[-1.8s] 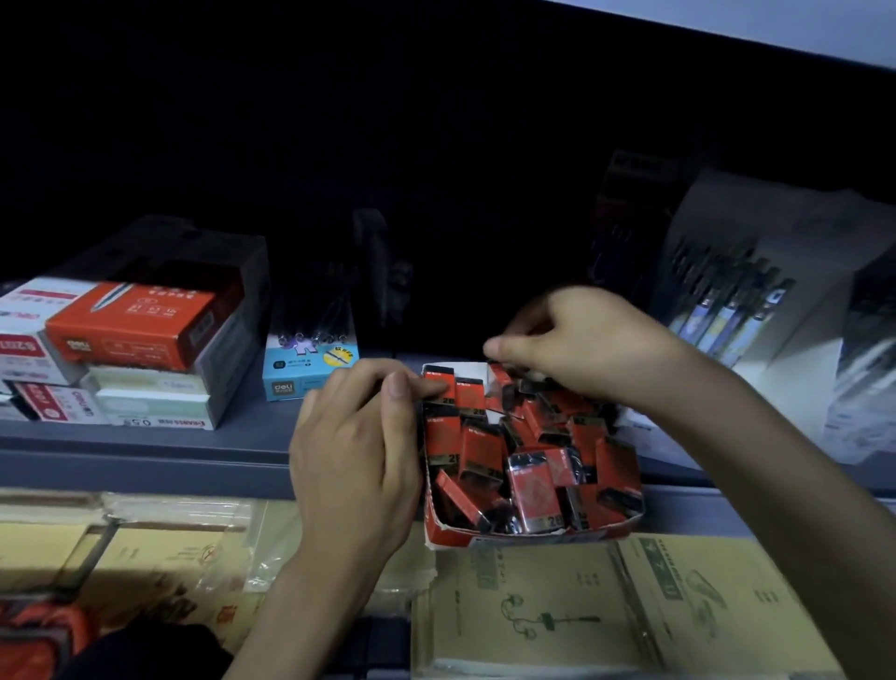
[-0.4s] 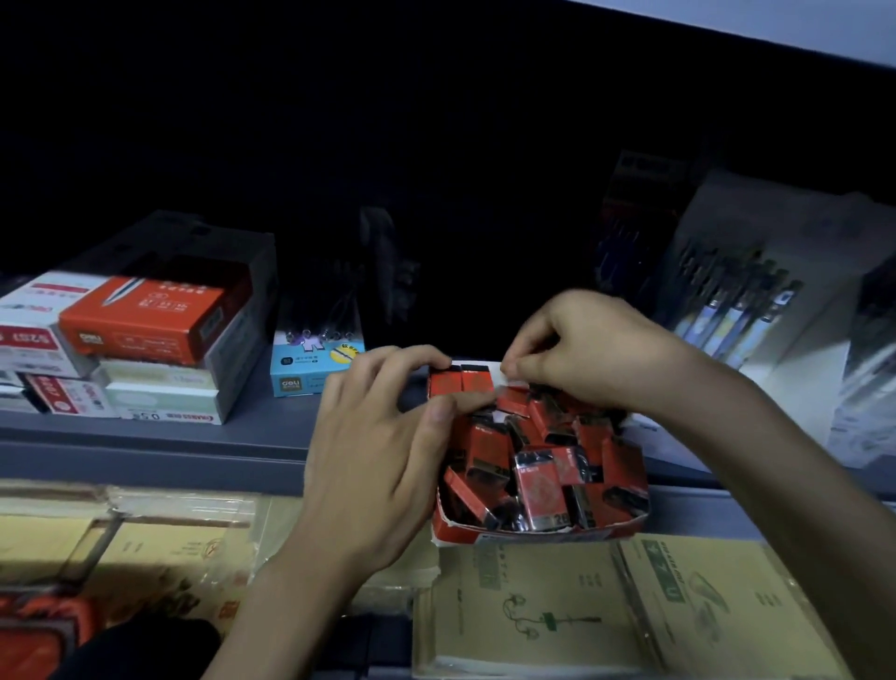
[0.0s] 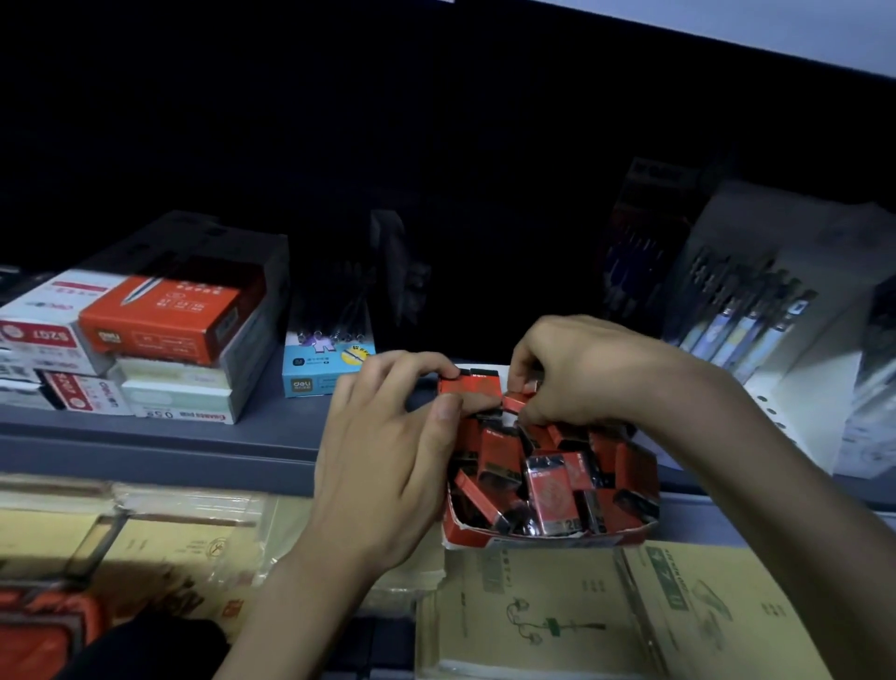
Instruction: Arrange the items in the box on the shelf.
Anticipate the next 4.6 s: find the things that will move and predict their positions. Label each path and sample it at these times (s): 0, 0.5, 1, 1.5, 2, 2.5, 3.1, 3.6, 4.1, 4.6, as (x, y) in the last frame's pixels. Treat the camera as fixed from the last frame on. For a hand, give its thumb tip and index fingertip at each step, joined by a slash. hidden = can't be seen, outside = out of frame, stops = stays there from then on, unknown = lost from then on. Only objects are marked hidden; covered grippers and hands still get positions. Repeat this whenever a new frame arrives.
red-sleeved black eraser: (517, 404) (525, 389) (517, 390) (505, 351) (446, 350) (445, 352) (445, 356) (429, 376) (429, 371) (475, 374)
red-sleeved black eraser: hidden hidden hidden (538, 369) (519, 346) (527, 344) (531, 355) (518, 396) (516, 414) (520, 412)
left hand: (446, 378)/(498, 384) (440, 375)/(495, 385) (438, 376)/(494, 383) (465, 362)/(472, 336) (441, 355)/(447, 342) (440, 355)/(445, 344) (442, 361)/(447, 350) (417, 383)/(429, 374) (417, 373)/(420, 361) (474, 382)/(463, 360)
right hand: (519, 414)/(513, 397) (519, 372)/(521, 371) (525, 377)/(530, 375) (522, 335)/(529, 334) (524, 356)/(518, 325) (532, 340)/(543, 321) (523, 338)/(523, 327) (511, 364)/(508, 368) (526, 381)/(510, 389) (503, 348)/(480, 337)

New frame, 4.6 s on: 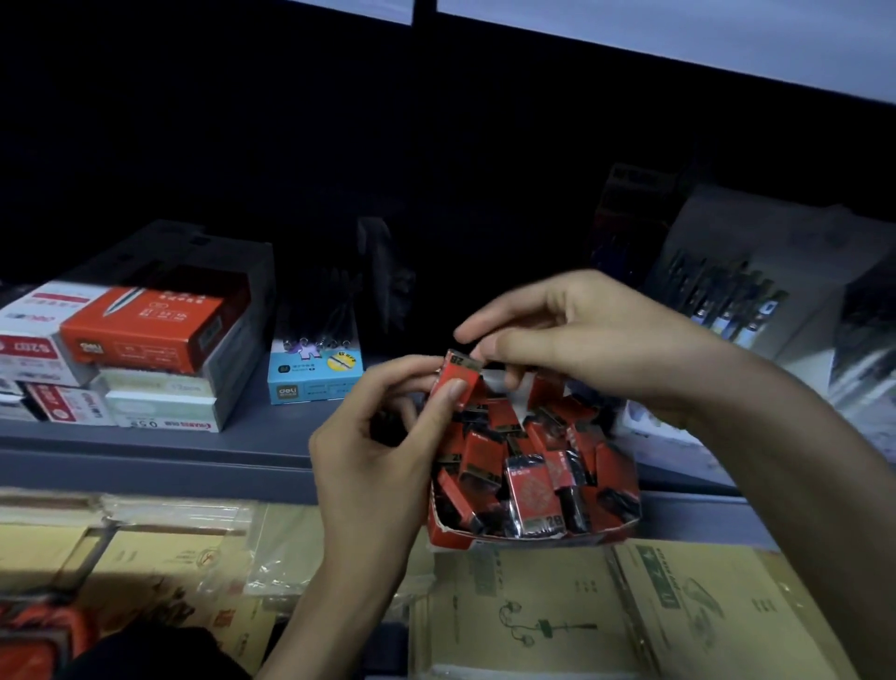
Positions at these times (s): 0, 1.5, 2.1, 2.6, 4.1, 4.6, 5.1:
red-sleeved black eraser: (456, 379) (502, 408) (498, 405) (498, 405) hidden hidden hidden
red-sleeved black eraser: hidden hidden hidden (549, 392) (504, 398) stops
red-sleeved black eraser: hidden hidden hidden hidden hidden (547, 389) (533, 366)
left hand: (456, 386)/(445, 365) (395, 371)/(429, 371) (398, 374)/(431, 376) (400, 376)/(430, 378) (409, 386)/(439, 389) (407, 386)/(440, 390) (404, 387)/(436, 397)
right hand: (484, 352)/(462, 342) (494, 395)/(497, 387) (533, 367)/(517, 386) (583, 392)/(555, 385) (511, 374)/(506, 372) (564, 374)/(547, 342) (542, 349)/(543, 346)

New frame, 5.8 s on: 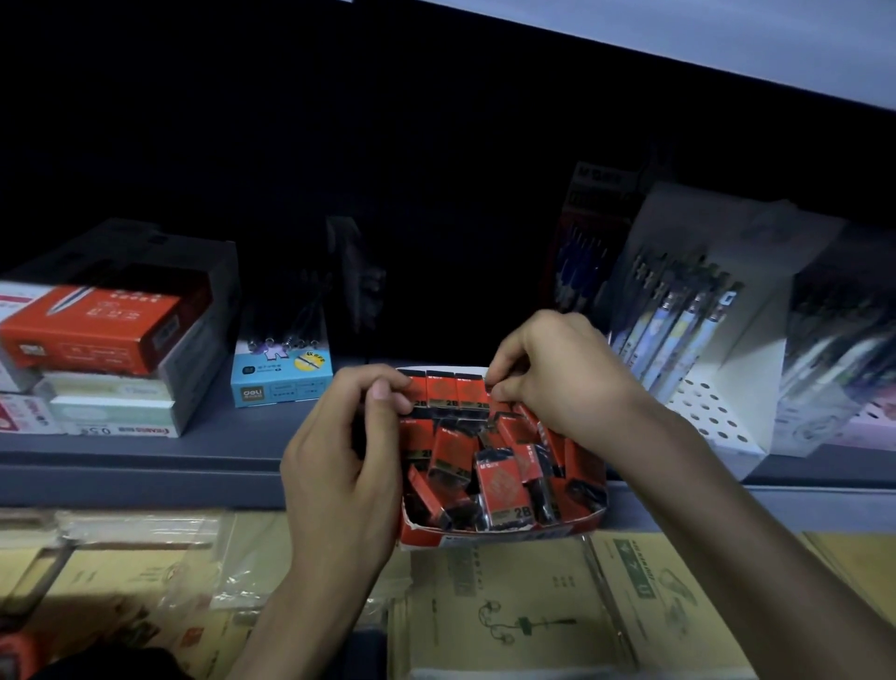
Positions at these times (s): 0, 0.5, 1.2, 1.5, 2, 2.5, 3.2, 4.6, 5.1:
red-sleeved black eraser: (585, 464) (585, 464) (566, 379) (526, 326) (505, 386) (498, 397) (498, 397) hidden hidden
red-sleeved black eraser: hidden (559, 446) (559, 446) (559, 446) (559, 446) (559, 446) (558, 362) (499, 391) (499, 391)
right hand: (492, 389)/(488, 387) (566, 358)/(548, 367) (577, 386)/(602, 372) (521, 332)/(524, 332) (516, 362)/(490, 361) (515, 368)/(497, 364) (559, 371)/(578, 361) (534, 407)/(531, 386) (546, 415)/(552, 399)

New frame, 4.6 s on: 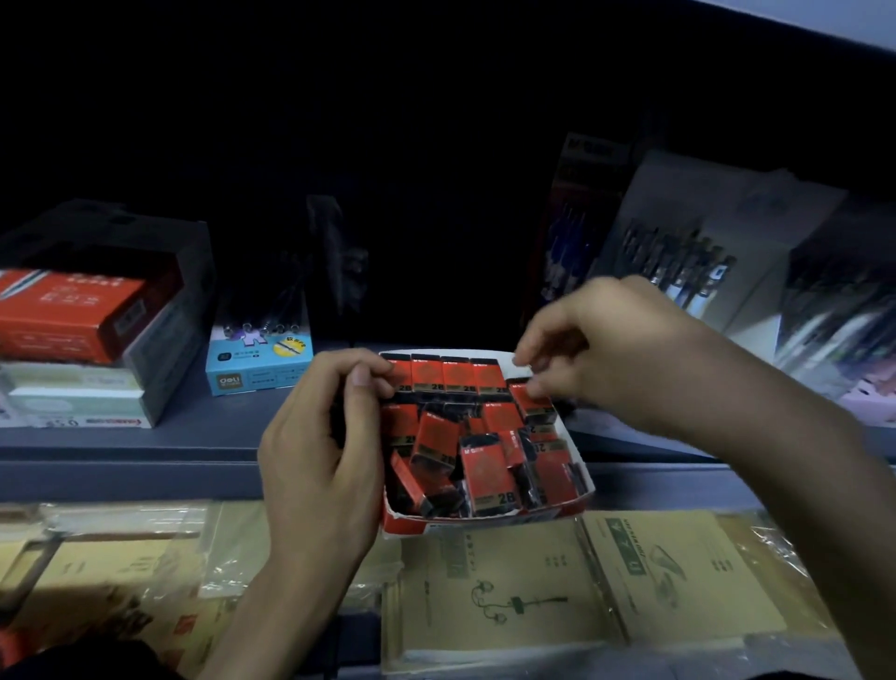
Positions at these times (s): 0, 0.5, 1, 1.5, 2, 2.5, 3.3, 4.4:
red-sleeved black eraser: (531, 400) (523, 391) (520, 378) (517, 376) (518, 373) (517, 373) (515, 371) hidden
left hand: (353, 370)/(387, 377) (352, 371)/(386, 378) (354, 371)/(386, 378) (354, 371)/(386, 378) (356, 371)/(391, 376) (354, 371)/(389, 376) (353, 370)/(388, 375) (289, 376)/(331, 374)
right hand: (522, 390)/(519, 369) (535, 397)/(541, 381) (524, 386)/(538, 369) (519, 416)/(536, 380) (536, 386)/(538, 376) (526, 395)/(545, 380) (517, 391)/(520, 348) (470, 416)/(415, 431)

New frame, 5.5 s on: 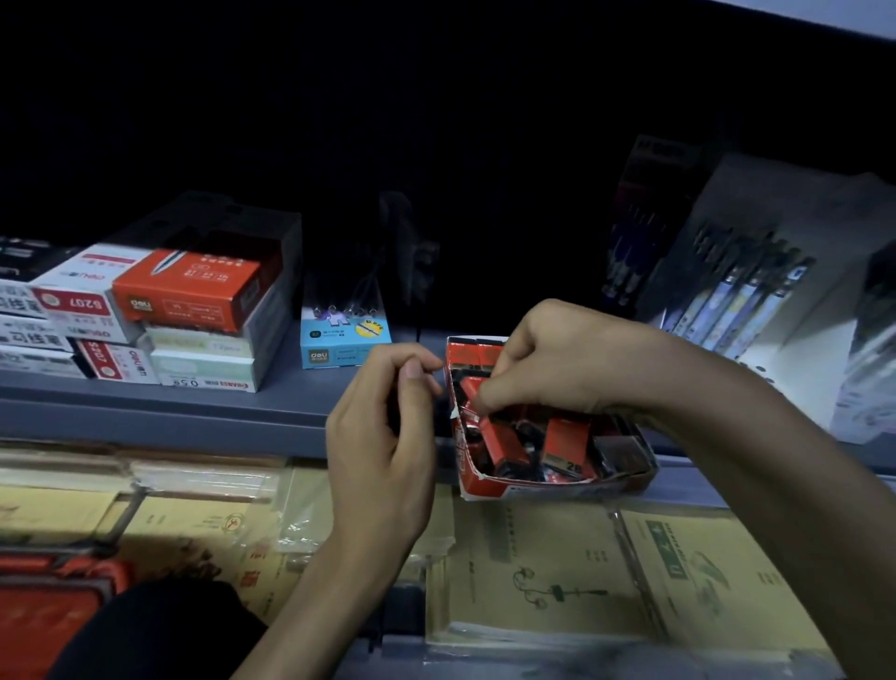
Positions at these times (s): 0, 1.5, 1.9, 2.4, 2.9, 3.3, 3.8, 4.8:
red-sleeved black eraser: hidden (494, 369) (516, 349) (526, 346) (511, 367) (517, 370) (510, 368) (505, 358)
left hand: (406, 362)/(436, 368) (406, 382)/(437, 370) (409, 380)/(440, 370) (399, 396)/(429, 370) (407, 390)/(436, 372) (406, 394)/(438, 378) (418, 405)/(433, 403) (420, 401)/(442, 393)
right hand: (465, 406)/(495, 404) (469, 422)/(510, 377) (458, 404)/(511, 391) (455, 375)/(524, 395) (449, 393)/(508, 399) (482, 402)/(520, 402) (478, 412)/(508, 403) (496, 360)/(499, 366)

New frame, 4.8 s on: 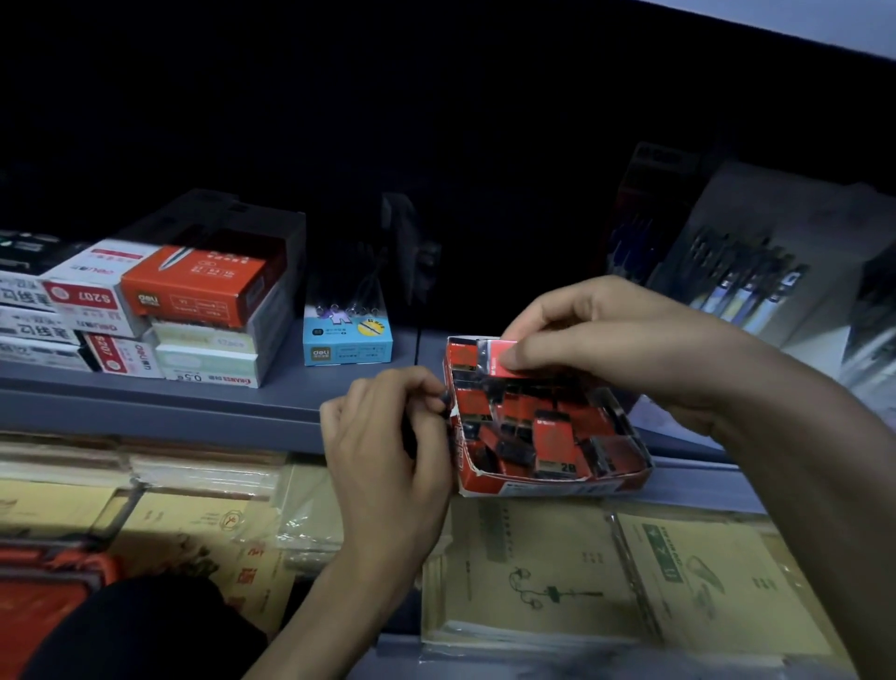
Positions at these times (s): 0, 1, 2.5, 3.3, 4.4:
red-sleeved black eraser: (504, 358) (474, 401) stops
right hand: (496, 359)/(499, 364) (474, 419)/(483, 393) (515, 400)/(534, 400) (530, 405)/(537, 395) (517, 394)/(542, 415)

